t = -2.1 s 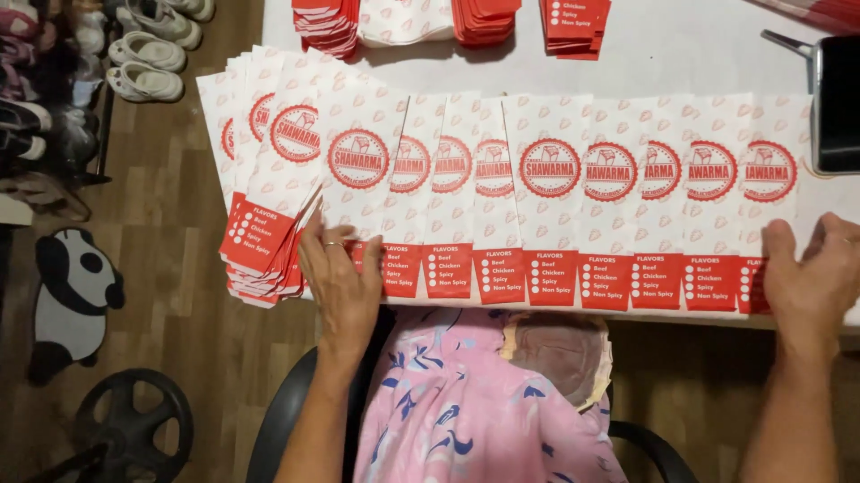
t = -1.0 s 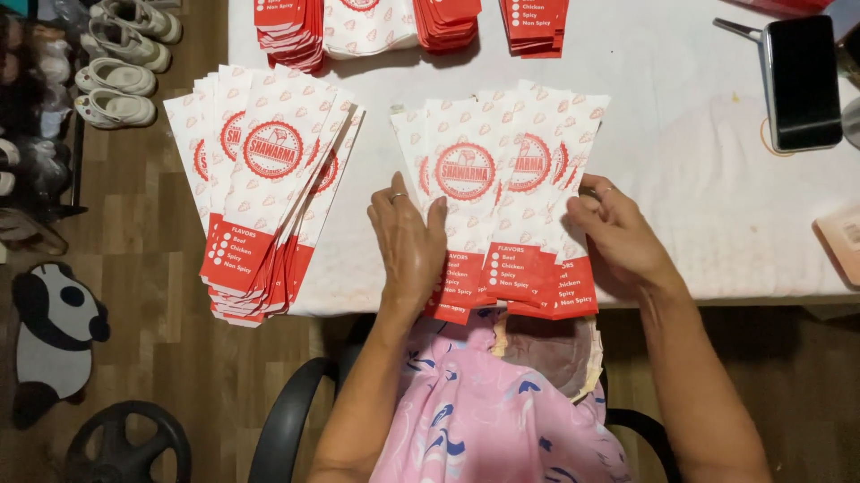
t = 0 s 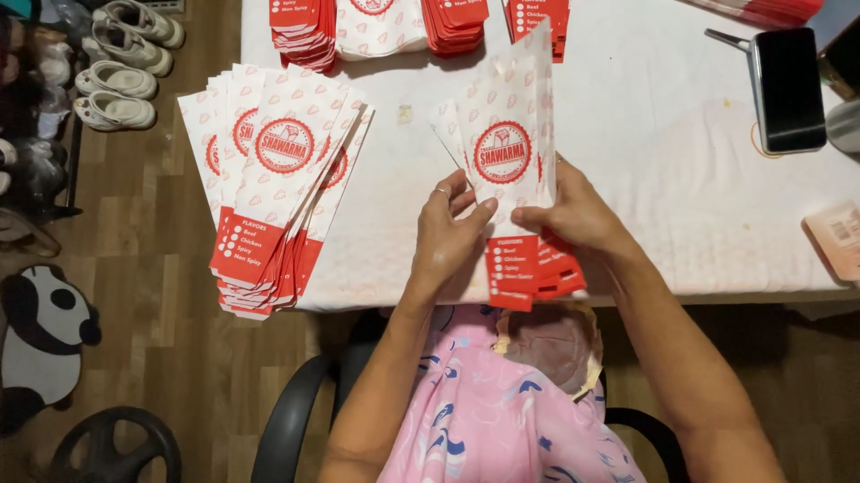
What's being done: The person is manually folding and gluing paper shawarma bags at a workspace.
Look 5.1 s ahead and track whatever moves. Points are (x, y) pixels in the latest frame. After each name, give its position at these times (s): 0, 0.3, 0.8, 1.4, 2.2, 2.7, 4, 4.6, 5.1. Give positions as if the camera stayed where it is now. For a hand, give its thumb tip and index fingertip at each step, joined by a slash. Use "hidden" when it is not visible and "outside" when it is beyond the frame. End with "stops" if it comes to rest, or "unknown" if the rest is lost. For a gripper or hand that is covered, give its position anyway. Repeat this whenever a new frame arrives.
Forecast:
bunch of red and white shawarma paper bags: (511, 174) (488, 175) (472, 171) (478, 173) (523, 219) stops
left hand: (491, 201)/(456, 175) (430, 151)/(480, 138) (410, 172)/(442, 140) (432, 180)/(446, 154) (465, 229)/(434, 166) (462, 216)/(437, 165) stops
right hand: (510, 217)/(516, 163) (527, 199)/(526, 147) (550, 204)/(546, 188) (540, 262)/(600, 188) (590, 235)/(640, 183) (642, 230)/(643, 221) (644, 226)/(645, 216) (627, 233)/(643, 212) (639, 227)/(642, 217)

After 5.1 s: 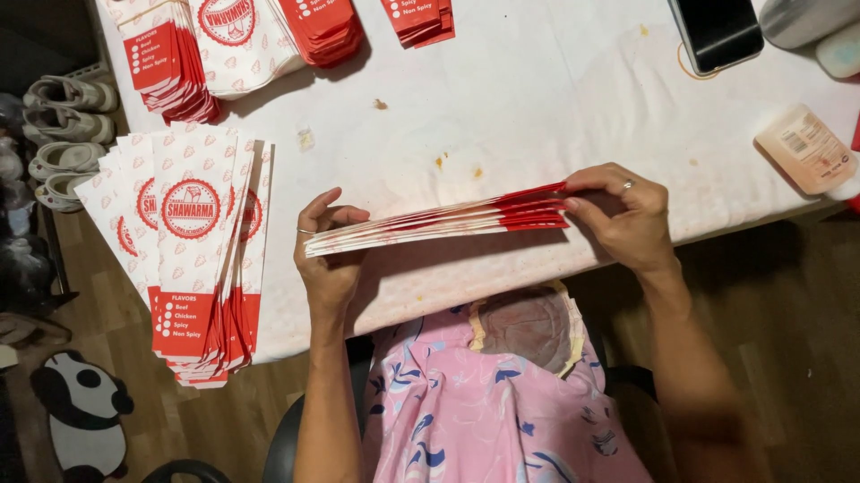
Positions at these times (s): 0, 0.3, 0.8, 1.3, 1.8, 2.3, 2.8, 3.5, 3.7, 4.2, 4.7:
right hand: (564, 198)/(563, 189) (564, 198)/(560, 193) (562, 220)/(563, 213) (569, 184)/(567, 177) (569, 177)/(568, 167) (537, 195)/(545, 177) (560, 182)/(559, 172) (557, 193)/(554, 184) (559, 185)/(552, 178) (557, 188)/(553, 177) (541, 184)/(548, 185)

